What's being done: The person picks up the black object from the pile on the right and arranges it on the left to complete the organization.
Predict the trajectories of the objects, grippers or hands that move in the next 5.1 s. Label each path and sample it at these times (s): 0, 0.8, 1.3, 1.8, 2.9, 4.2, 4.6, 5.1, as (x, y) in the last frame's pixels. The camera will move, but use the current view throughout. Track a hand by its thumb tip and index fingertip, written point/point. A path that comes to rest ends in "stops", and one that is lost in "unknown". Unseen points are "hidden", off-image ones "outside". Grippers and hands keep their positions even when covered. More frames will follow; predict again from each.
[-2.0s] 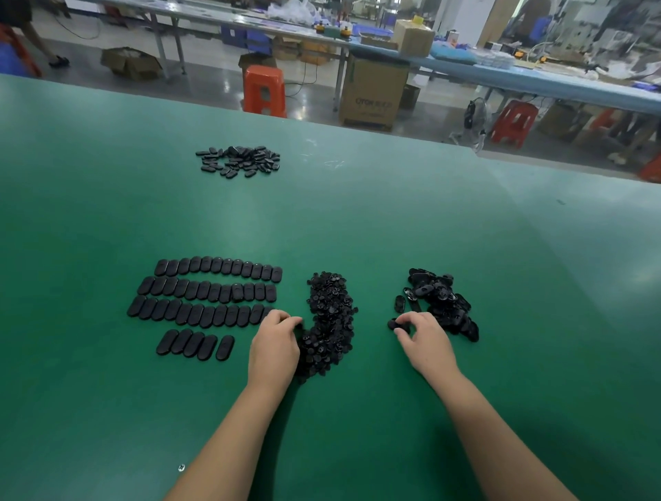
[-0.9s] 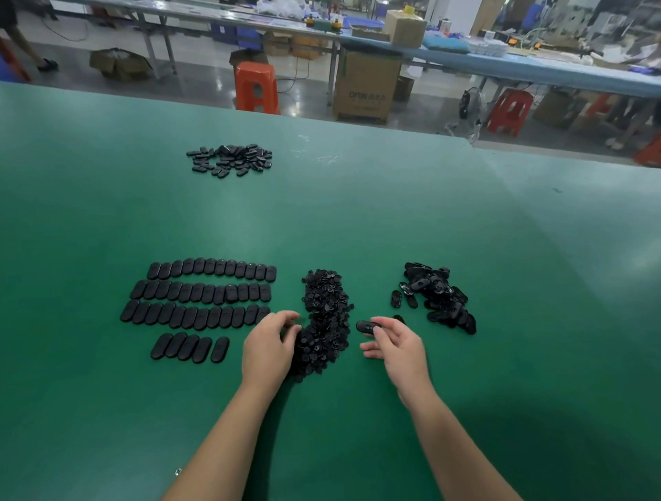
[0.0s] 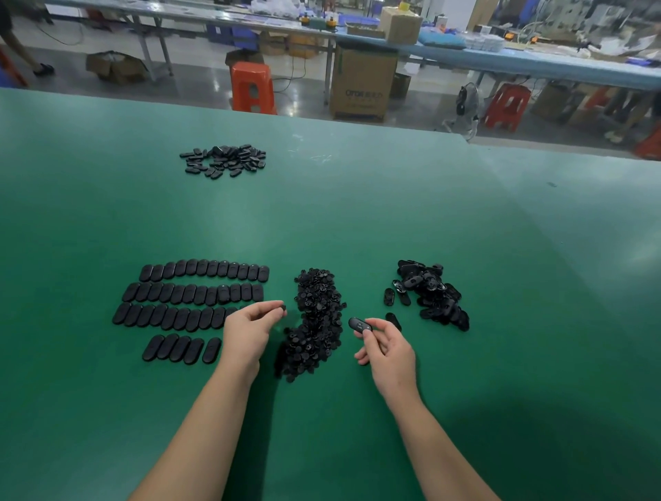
small black plastic button: (283, 308) (314, 310) (351, 320) hidden hidden hidden hidden hidden
left hand: (282, 309)/(283, 303) (309, 314)/(310, 310) (347, 322)/(352, 322) (355, 324)/(361, 326) (358, 321)/(359, 323) (358, 325)/(360, 323) (360, 329)/(361, 320) (359, 328)/(359, 328)

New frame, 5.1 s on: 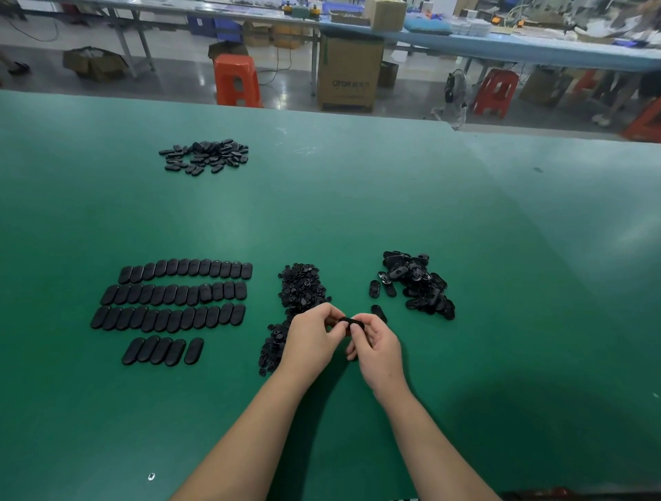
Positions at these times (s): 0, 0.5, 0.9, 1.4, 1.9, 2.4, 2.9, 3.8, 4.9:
black oval plastic shell: (352, 322) (354, 322) (353, 323) (350, 325) (216, 353) (193, 346) (171, 342) (153, 346) (153, 346)
black oval plastic shell: (132, 350) (132, 350) (132, 350) (132, 350) (132, 350) (117, 352) (96, 356) (78, 356) (78, 356)
black oval plastic shell: (148, 348) (148, 348) (148, 348) (148, 348) (148, 348) (130, 349) (112, 349) (94, 350) (94, 350)
black oval plastic shell: (161, 350) (161, 350) (161, 350) (161, 350) (161, 350) (144, 349) (128, 347) (108, 351) (108, 351)
black oval plastic shell: (176, 352) (176, 352) (176, 352) (176, 352) (176, 352) (160, 351) (140, 351) (123, 351) (123, 351)
black oval plastic shell: (194, 350) (194, 350) (194, 350) (194, 350) (194, 350) (175, 346) (155, 345) (138, 348) (138, 348)
left hand: (343, 322)/(343, 322) (348, 322)/(344, 323) (345, 323)/(344, 325) (348, 331)/(351, 319) (221, 364)/(204, 363) (205, 364)/(193, 358) (186, 368)/(173, 351) (232, 334)/(233, 322) (266, 327)/(271, 321)
right hand: (353, 328)/(349, 326) (354, 326)/(352, 323) (353, 326)/(350, 325) (357, 322)/(348, 326) (358, 324)/(348, 323) (358, 324)/(347, 327) (358, 324)/(346, 328) (355, 325)/(344, 330) (371, 317)/(370, 312)

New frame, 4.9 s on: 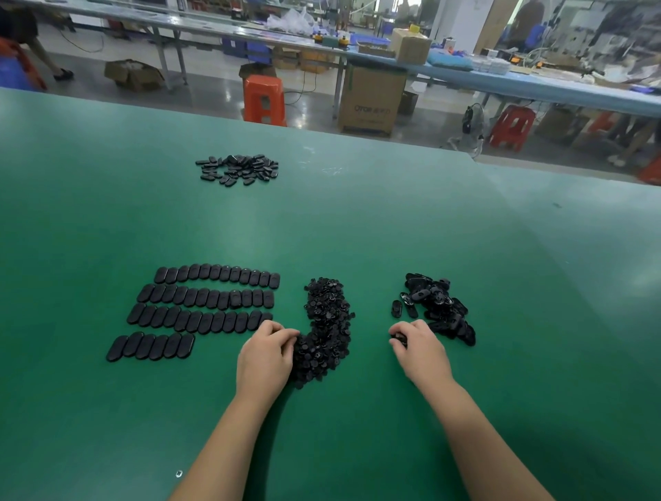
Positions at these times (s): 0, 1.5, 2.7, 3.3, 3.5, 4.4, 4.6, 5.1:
black oval plastic shell: (399, 337) (376, 337) stops
small black plastic button: hidden (298, 327) (363, 336) hidden hidden hidden hidden hidden
left hand: (291, 337)/(296, 332) (291, 322)/(300, 326) (358, 339)/(365, 335) (366, 336)/(370, 337) (365, 335)/(369, 334) (367, 334)/(370, 335) (368, 333)/(371, 334) (364, 337)/(368, 338)
right hand: (392, 337)/(391, 332) (374, 343)/(369, 343) stops

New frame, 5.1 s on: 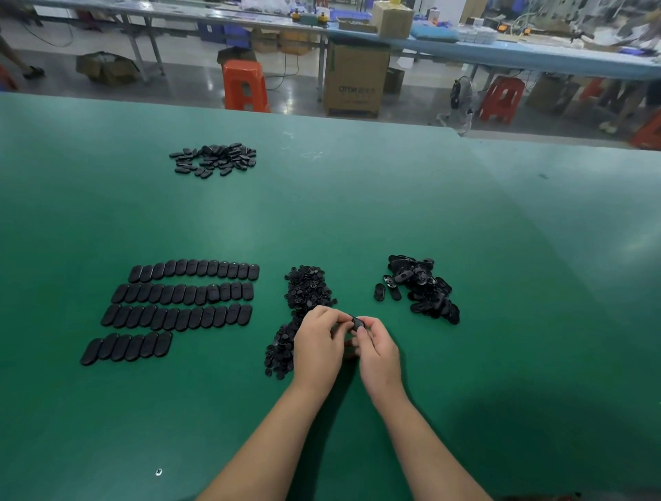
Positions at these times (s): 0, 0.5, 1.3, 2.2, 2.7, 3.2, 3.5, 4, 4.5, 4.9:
black oval plastic shell: (357, 323) (359, 322) (359, 325) (356, 326) (257, 328) (201, 350) (180, 346) stops
left hand: (344, 323)/(348, 324) (352, 330)/(356, 323) (352, 325)/(354, 326) (352, 329)/(358, 312) (260, 334)/(251, 329) (205, 362)/(200, 354) (182, 357)/(176, 347) (253, 337)/(257, 329) (278, 337)/(277, 330) (277, 336)/(277, 337)
right hand: (358, 329)/(350, 324) (360, 327)/(357, 327) (361, 327)/(355, 326) (363, 324)/(356, 329) (357, 326)/(349, 325) (355, 326)/(348, 329) (354, 327)/(348, 328) (354, 328)/(347, 330) (354, 318)/(347, 313) (368, 306)/(366, 303)

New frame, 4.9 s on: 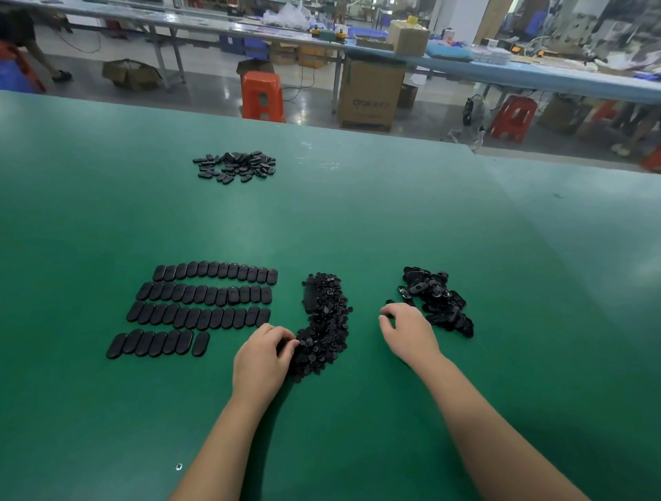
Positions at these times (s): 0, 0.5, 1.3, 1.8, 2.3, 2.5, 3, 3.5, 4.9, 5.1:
black oval plastic shell: (391, 304) (377, 322) (360, 331) (364, 331) (368, 322) (375, 334) (370, 329) (372, 330) (360, 332) (360, 332)
small black plastic button: hidden hidden (291, 332) (320, 318) (360, 320) (369, 327) hidden hidden hidden hidden
left hand: (295, 340)/(293, 342) (287, 334)/(287, 340) (291, 337)/(295, 323) (318, 322)/(322, 321) (355, 324)/(362, 324) (362, 328)/(373, 328) (359, 330)/(364, 321) (363, 330)/(369, 331) (355, 334)/(355, 335) (355, 333)/(353, 334)
right hand: (383, 315)/(381, 313) (375, 325)/(379, 317) (358, 339)/(361, 316) (371, 332)/(370, 330) (364, 332)/(366, 338) (361, 336)/(358, 339) (372, 332)/(355, 334) (372, 331)/(353, 332) (363, 335)/(357, 335) (362, 335)/(357, 333)

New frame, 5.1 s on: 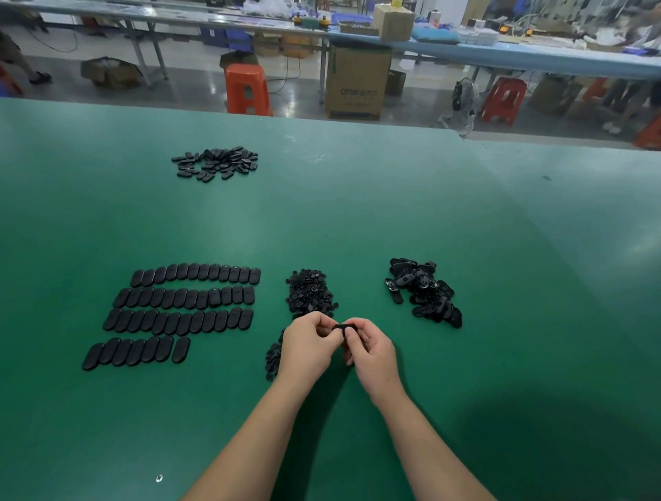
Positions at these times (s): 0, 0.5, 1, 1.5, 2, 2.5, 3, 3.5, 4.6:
black oval plastic shell: (344, 329) (350, 327) (289, 321) (215, 349) (194, 344) (190, 348) stops
black oval plastic shell: (390, 285) (390, 285) (390, 285) (390, 285) (390, 285) (390, 285) (390, 285) (389, 288) (367, 308)
left hand: (339, 330)/(337, 331) (341, 329)/(346, 328) (290, 332)/(284, 320) (214, 354)/(212, 348) (198, 354)/(193, 341) (280, 333)/(280, 330) (274, 335)/(276, 334) (274, 339)/(272, 341) (267, 334)/(272, 329)
right hand: (347, 331)/(341, 330) (350, 328)/(348, 328) (353, 327)/(346, 323) (352, 328)/(345, 325) (352, 329)/(345, 327) (351, 329)/(343, 328) (349, 329)/(341, 329) (381, 303)/(389, 288) (377, 310)/(366, 307)

